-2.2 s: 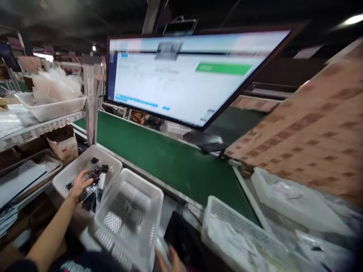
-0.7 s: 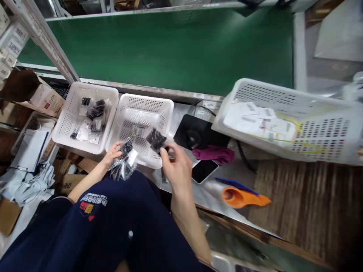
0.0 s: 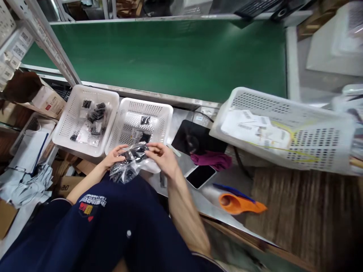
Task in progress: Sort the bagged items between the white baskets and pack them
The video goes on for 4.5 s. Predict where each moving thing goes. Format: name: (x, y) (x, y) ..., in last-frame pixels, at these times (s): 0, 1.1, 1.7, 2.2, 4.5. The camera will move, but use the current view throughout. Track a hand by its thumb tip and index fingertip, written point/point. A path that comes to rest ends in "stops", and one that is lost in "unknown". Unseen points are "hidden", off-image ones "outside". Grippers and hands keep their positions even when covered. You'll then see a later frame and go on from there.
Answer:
bunch of bagged black parts: (127, 164) (123, 170) (117, 166) (118, 166) hidden
bunch of bagged black parts: (97, 114) (97, 114) (97, 114) (97, 114) (116, 161)
small clear bag of black parts: hidden (143, 146) (150, 125) (150, 125) hidden
bag of black parts with white label: hidden hidden (133, 162) (141, 128) hidden
left hand: (125, 158)/(128, 146) (127, 154)/(134, 153) (123, 152)/(127, 155) (125, 149)/(125, 156) unknown
right hand: (143, 149)/(146, 145) (149, 151)/(146, 142) (138, 160)/(138, 148) (122, 163)/(126, 164) (131, 156)/(130, 139)

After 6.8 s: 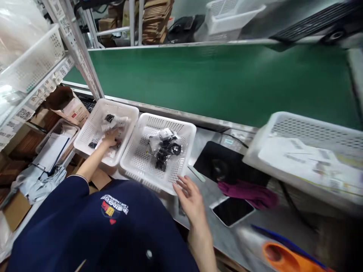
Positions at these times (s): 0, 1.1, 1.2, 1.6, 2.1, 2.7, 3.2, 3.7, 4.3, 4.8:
bunch of white-labeled bags: (115, 134) (134, 172) (136, 174) (137, 168) (136, 168) (144, 161) (160, 154) hidden hidden hidden
right hand: (173, 182)/(175, 176) (133, 172)/(133, 161) (134, 173)/(136, 168) (158, 159)/(160, 161) (145, 160)/(149, 161) (146, 164)/(152, 154) (156, 155)/(168, 147) (118, 144)/(117, 143) (127, 146)/(129, 139) (115, 145)/(118, 142)

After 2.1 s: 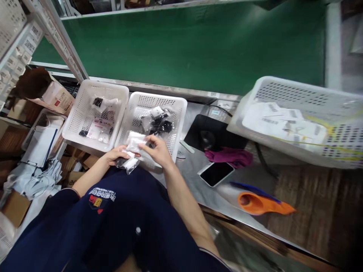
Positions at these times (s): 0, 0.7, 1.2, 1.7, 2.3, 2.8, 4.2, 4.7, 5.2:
white basket with pink labels: (96, 114) (96, 114) (96, 114) (88, 115) (91, 115) (91, 117) (95, 118) (99, 120) (99, 120)
bunch of white-labeled bags: (132, 152) (138, 144) (153, 134) hidden hidden hidden hidden hidden hidden
small bag of tiny black pieces: (84, 133) (84, 133) (84, 133) hidden hidden hidden (78, 127) stops
small white-labeled bag: hidden (112, 105) (112, 105) (112, 105) (112, 105) (112, 105) (111, 109) (125, 112) (132, 117)
left hand: (131, 158)/(134, 151) (123, 131)/(124, 129) unknown
right hand: (139, 142)/(143, 142) (140, 146)/(145, 135) (149, 135)/(160, 125) (109, 130)/(108, 129) (119, 130)/(120, 123) (107, 132)/(110, 128) (111, 122)/(114, 122) (127, 116)/(126, 110) (132, 110)/(130, 105)

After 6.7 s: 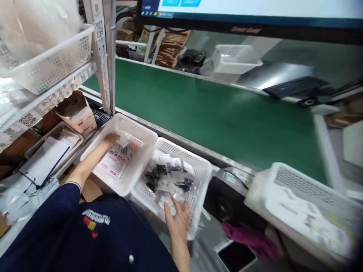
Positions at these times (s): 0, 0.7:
left hand: (122, 139)/(120, 138) (138, 155)/(140, 148)
right hand: (164, 202)/(169, 198) (186, 231)/(185, 222)

